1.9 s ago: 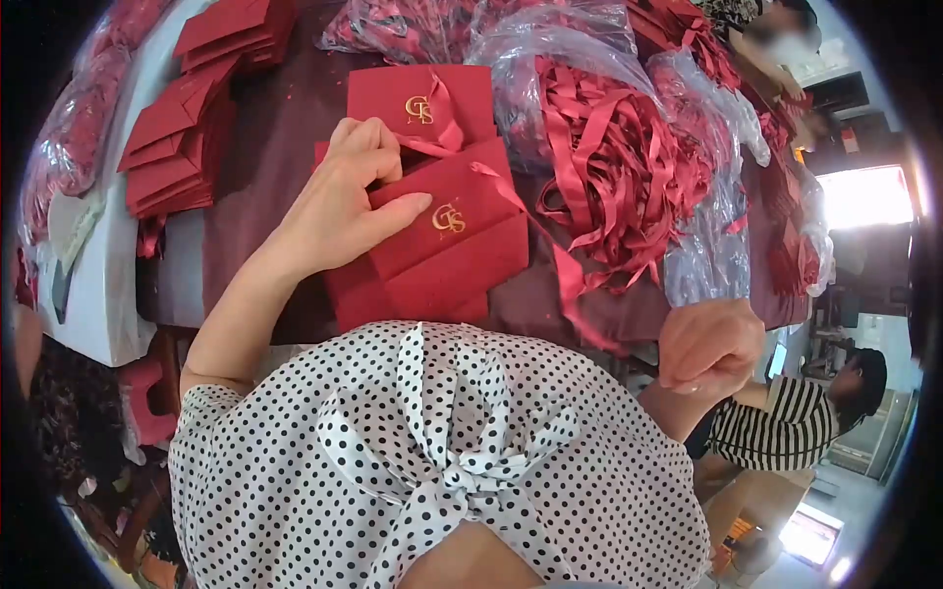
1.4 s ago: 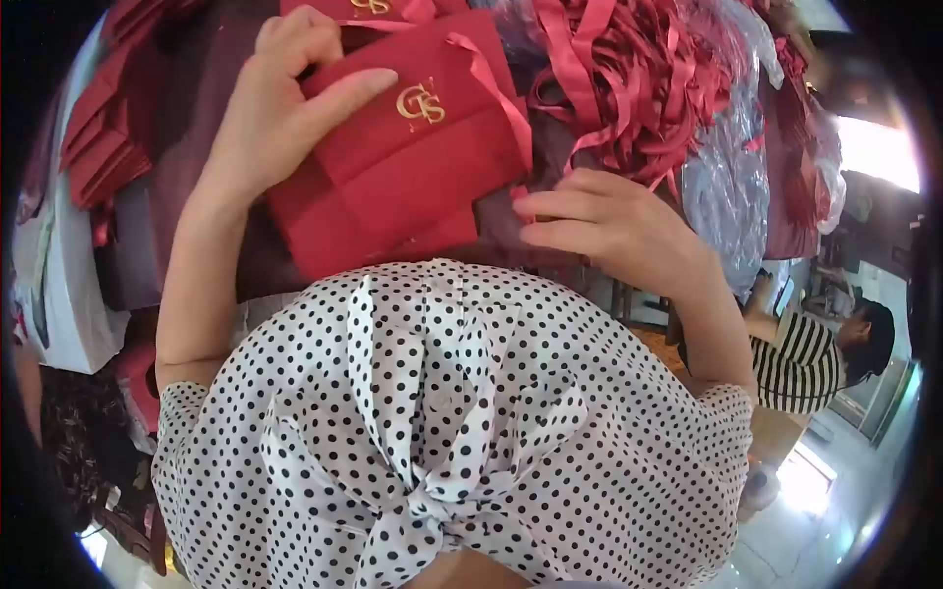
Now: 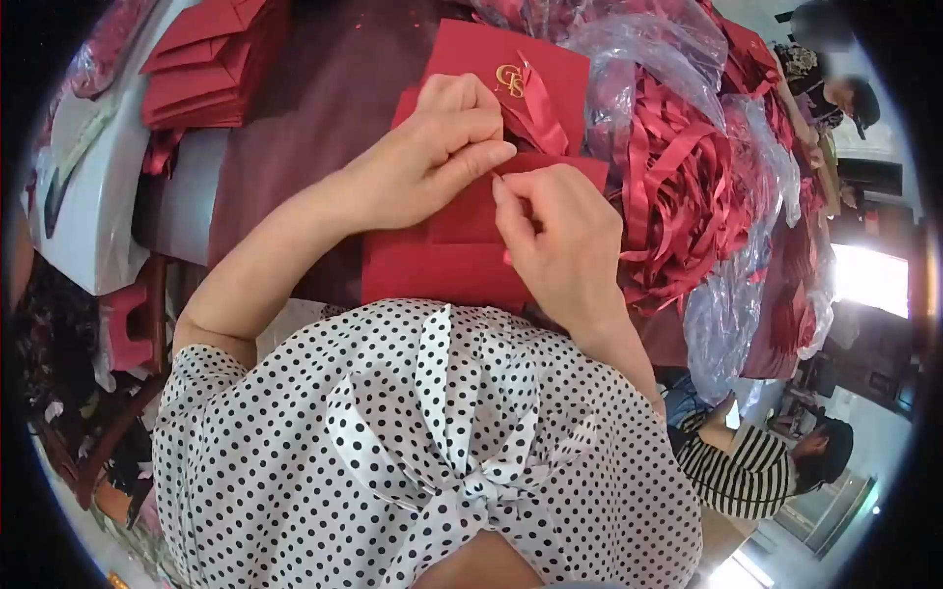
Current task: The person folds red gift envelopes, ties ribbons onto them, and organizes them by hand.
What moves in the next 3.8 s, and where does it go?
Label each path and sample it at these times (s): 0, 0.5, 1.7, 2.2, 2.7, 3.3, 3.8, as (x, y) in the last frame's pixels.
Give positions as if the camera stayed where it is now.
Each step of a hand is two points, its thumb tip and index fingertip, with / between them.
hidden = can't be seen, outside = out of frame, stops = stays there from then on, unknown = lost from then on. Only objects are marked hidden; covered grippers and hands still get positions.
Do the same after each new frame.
red paper gift bag with gold logo: (486, 221) (508, 235) (542, 278) (535, 283) (579, 251) (618, 266) (567, 257)
red paper gift bag with gold logo: (420, 268) (420, 268) (420, 268) (420, 268) (420, 268) (420, 268) (442, 251)
red satin ribbon: (510, 253) hidden (555, 227) (538, 212) (521, 192) (616, 210) (595, 175)
left hand: (510, 162)/(483, 164) (517, 199)/(489, 192) (488, 156)/(492, 148) (527, 160)/(512, 157) (520, 116)/(538, 114) (493, 58)/(504, 58) (427, 228)/(437, 173)
right hand: (504, 191)/(516, 195) (496, 215)/(528, 192) (537, 270)/(555, 263) (542, 289)/(565, 285) (546, 295)/(575, 286) (520, 305)/(570, 265) (525, 251)/(573, 230)

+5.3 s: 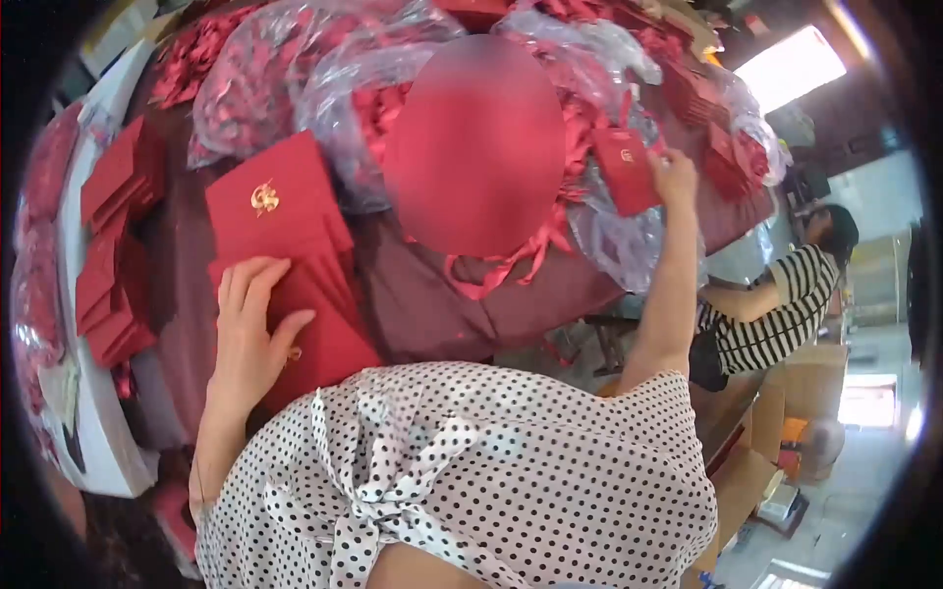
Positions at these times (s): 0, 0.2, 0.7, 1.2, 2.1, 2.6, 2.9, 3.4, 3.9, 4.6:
red paper gift bag with gold logo: (628, 171) (646, 183) (577, 196) stops
red paper gift bag with gold logo: (302, 346) (319, 340) (284, 375) (297, 377) (295, 372) (294, 371) (292, 377) (277, 369) (271, 363) (286, 381)
red satin ribbon: (625, 112) (659, 125) (625, 121) stops
red satin ribbon: hidden hidden (426, 288) (418, 326) (367, 264) (370, 284) (381, 295) (327, 303) (310, 305) (312, 315)
left hand: (298, 330)/(286, 289) (290, 322)/(277, 289) (290, 337)/(266, 317) (289, 335)/(263, 323) (293, 338)/(286, 317) (277, 327)/(275, 318) (278, 334)/(275, 323) (269, 326)/(263, 317) (252, 299)/(260, 308) (252, 319)/(250, 311)
right hand: (637, 157)/(645, 157) (623, 131)/(630, 121) (472, 279)/(461, 270) (421, 369)/(414, 363) (417, 255)/(407, 233) (396, 326)/(377, 317) (396, 333)/(382, 331) (296, 307)/(296, 300) (279, 307)/(274, 298) (269, 310)/(263, 282)

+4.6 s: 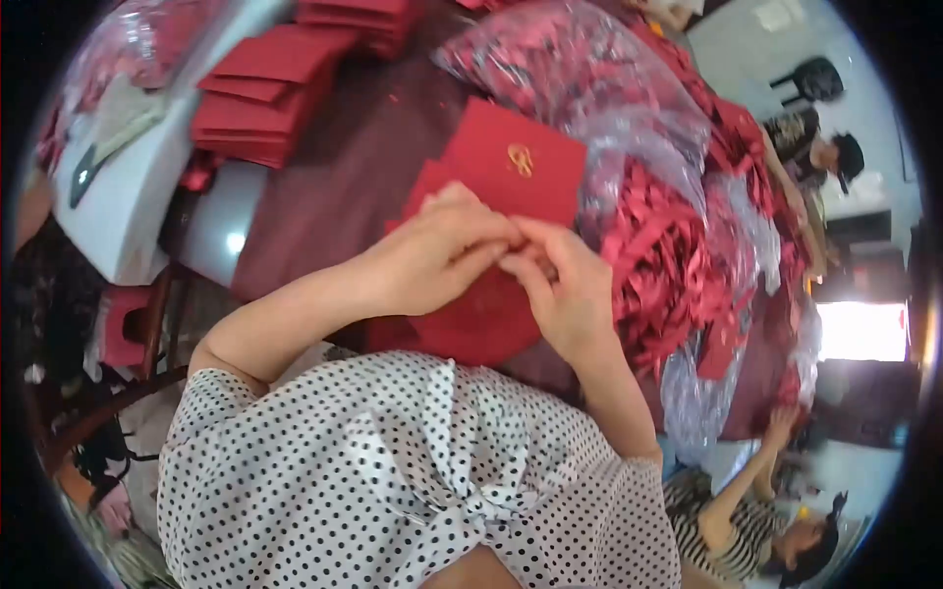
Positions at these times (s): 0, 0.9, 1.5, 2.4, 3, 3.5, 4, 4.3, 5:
red paper gift bag with gold logo: (474, 302) (444, 278) (509, 295) (506, 309) (519, 278) (502, 266) (513, 284) (532, 296) (557, 294)
red satin ribbon: (538, 265) (431, 205) (568, 271) (683, 333) (536, 187) (521, 174) (529, 213) (567, 257) (496, 249)
left hand: (482, 222)/(487, 214) (493, 261)/(494, 246) (474, 274)/(467, 252) (446, 299)/(439, 278) (499, 191)/(487, 208) (498, 198)/(491, 203) (487, 239)/(491, 243) (483, 281)/(482, 269) (456, 206)/(439, 196)
right hand: (495, 226)/(509, 199) (510, 286)/(539, 262) (546, 291)/(571, 245) (720, 333)/(729, 317) (537, 228)/(533, 212) (516, 236)/(521, 228) (499, 268)/(520, 252) (490, 299)/(507, 277) (555, 360)/(578, 345)

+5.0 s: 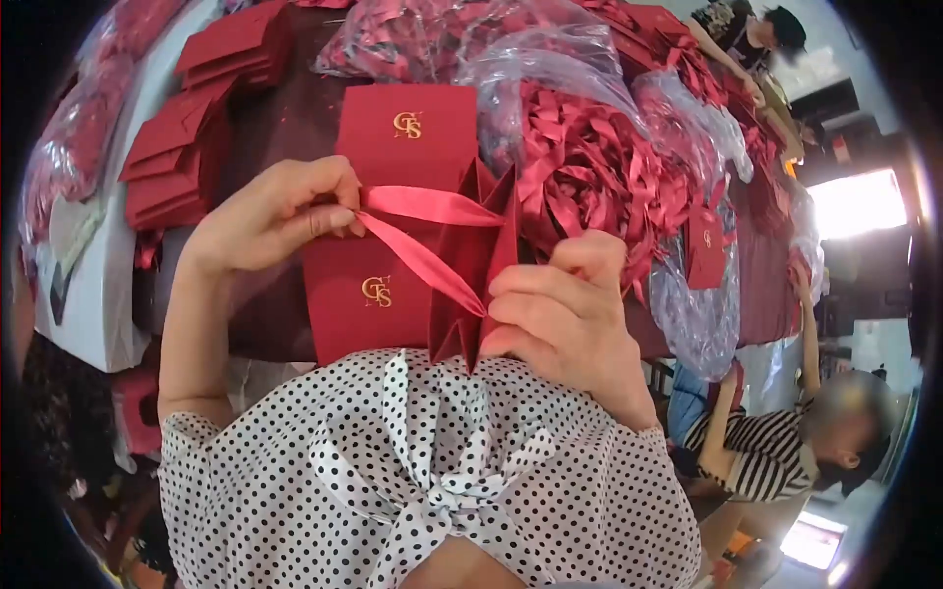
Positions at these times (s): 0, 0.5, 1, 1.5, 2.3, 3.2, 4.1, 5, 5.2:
red paper gift bag with gold logo: (479, 265) (559, 285) (454, 229) (457, 255) (428, 256) (421, 297) (414, 281) (419, 280) (421, 261)
red satin ribbon: (413, 236) (586, 156) (408, 112) (453, 164) (428, 171) (415, 212) (439, 196) (448, 191) (451, 170)
red satin ribbon: hidden hidden hidden (569, 275) (509, 222) (486, 266) (454, 248) (485, 246) (528, 261)
left hand: (362, 205)/(348, 201) (531, 142)/outside (447, 182)/(437, 168) (423, 194)/(411, 188) (419, 212)/(405, 204) (415, 225)/(412, 213) (406, 255)/(401, 251) (394, 267)/(384, 253) (384, 244)/(383, 228)
right hand: (496, 333)/(511, 313) (726, 232)/(648, 188) (546, 173)/(520, 166) (598, 296)/(590, 278) (465, 214)/(474, 210) (460, 229)/(467, 221) (440, 275)/(453, 247) (479, 277)/(482, 227) (573, 312)/(602, 290)

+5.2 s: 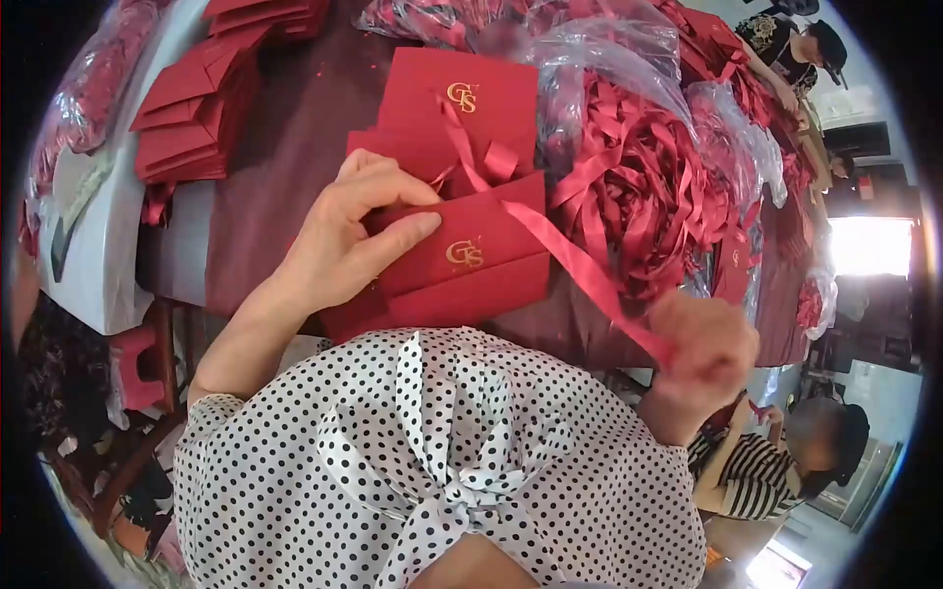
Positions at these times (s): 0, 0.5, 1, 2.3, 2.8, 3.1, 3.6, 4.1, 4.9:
red paper gift bag with gold logo: (461, 256) (470, 274) (475, 261) (468, 271) (471, 277) (462, 282) (482, 306) (488, 325) (760, 300)
red paper gift bag with gold logo: (354, 317) (354, 317) (354, 317) (354, 317) (354, 317) (354, 317) (354, 317) (354, 317) (437, 271)
red satin ribbon: (501, 161) (545, 156) (527, 151) (534, 162) (530, 165) (522, 161) (528, 207) (445, 292) hidden
red satin ribbon: (578, 268) (567, 195) (522, 235) (538, 197) (560, 196) (560, 194) (483, 207) (474, 228) (781, 251)
left hand: (422, 236)/(422, 217) (477, 233)/(446, 216) (455, 196)/(447, 215) (457, 199)/(440, 211) (459, 208)/(442, 211) (464, 213)/(449, 213) (443, 277)/(436, 274) (441, 143)/(441, 138) (383, 245)/(373, 212)
right hand: (618, 327)/(649, 307) (531, 270)/(537, 249) (496, 217)/(513, 204) (495, 240)/(479, 205) (484, 243)/(489, 234) (469, 244)/(487, 235) (455, 292)/(470, 271) (479, 344)/(502, 325) (774, 244)/(777, 255)

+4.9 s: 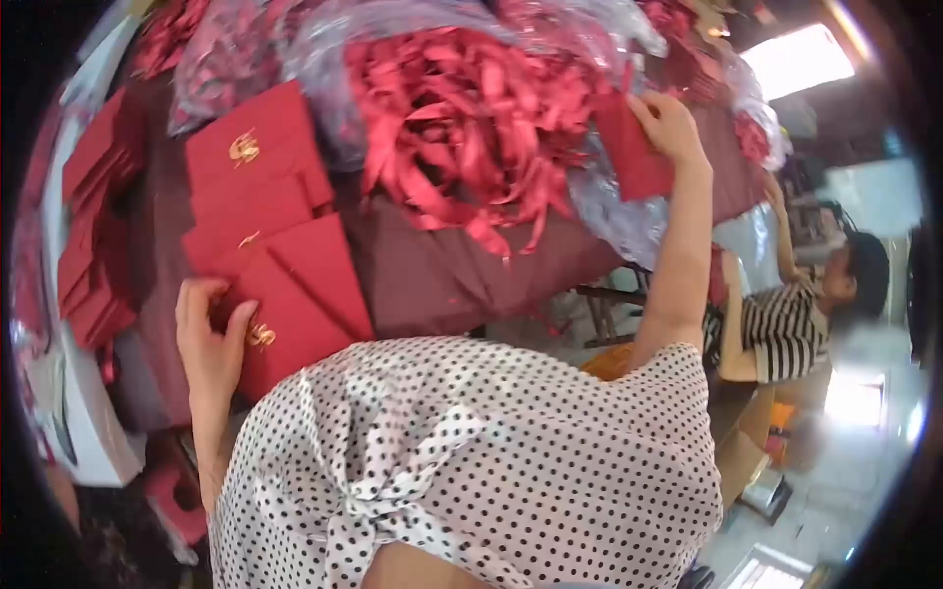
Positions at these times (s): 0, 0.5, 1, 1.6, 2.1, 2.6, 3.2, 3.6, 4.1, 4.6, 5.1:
red paper gift bag with gold logo: (637, 144) (563, 165) stops
red paper gift bag with gold logo: (283, 327) (253, 357) (253, 348) (261, 361) (260, 357) (256, 367) (261, 372) (268, 370) (260, 375) (257, 380) (278, 369)
red satin ribbon: (626, 81) (527, 92) hidden hidden hidden hidden hidden hidden hidden hidden hidden
red satin ribbon: hidden (434, 241) (418, 238) (311, 312) (319, 271) (298, 247) (304, 250) (294, 251) (303, 302) (296, 300) (246, 293)
left hand: (234, 333)/(209, 315) (225, 333)/(209, 335) (213, 287)/(205, 276) (248, 339)/(233, 324) (250, 321)/(255, 312) (271, 314)/(263, 312) (269, 296)/(270, 316) (273, 291)/(268, 305) (248, 299)/(241, 303) (240, 297)/(255, 301) (247, 313)/(241, 310)
right hand: (616, 79)/(631, 89) (489, 255)/(474, 245) (456, 254)/(451, 249) (308, 293)/(307, 286) (301, 290)/(300, 283) (295, 300)/(295, 289) (299, 310)/(298, 297) (292, 316)/(290, 311) (274, 320)/(278, 311) (267, 314)/(252, 293) (287, 321)/(288, 282)

